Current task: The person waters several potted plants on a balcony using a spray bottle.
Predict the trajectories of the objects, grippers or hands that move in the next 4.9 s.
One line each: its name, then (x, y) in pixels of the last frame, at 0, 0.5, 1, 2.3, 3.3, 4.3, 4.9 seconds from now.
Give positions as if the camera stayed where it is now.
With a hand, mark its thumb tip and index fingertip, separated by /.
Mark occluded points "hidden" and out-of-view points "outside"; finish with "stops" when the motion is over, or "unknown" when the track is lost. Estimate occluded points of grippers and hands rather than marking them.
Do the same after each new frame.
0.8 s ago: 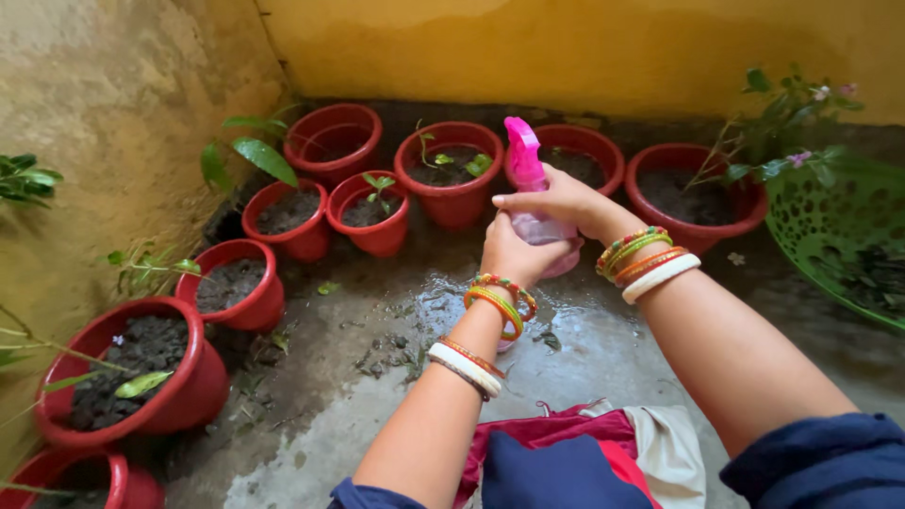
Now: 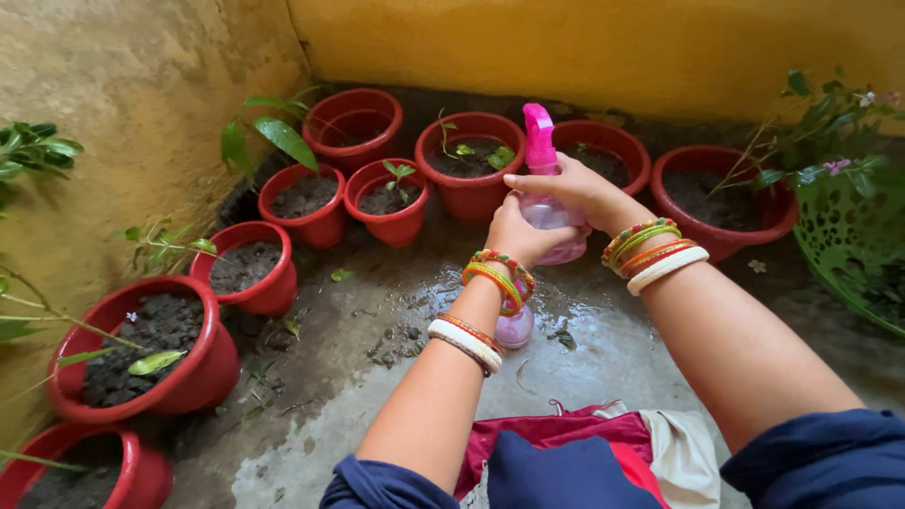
clear spray bottle with pink trigger head: (549, 191) (540, 193) (484, 195) (414, 228) (401, 230) (410, 237) (404, 239)
left hand: (578, 233)/(536, 193) (570, 239)/(527, 196) (517, 243)/(470, 198) (445, 263)/(401, 234) (431, 266)/(386, 237) (437, 277)/(392, 244) (433, 277)/(389, 247)
right hand: (511, 179)/(519, 173) (500, 184)/(507, 178) (439, 187)/(455, 178) (376, 226)/(383, 220) (361, 227)/(377, 215) (372, 231)/(388, 219) (366, 235)/(377, 223)

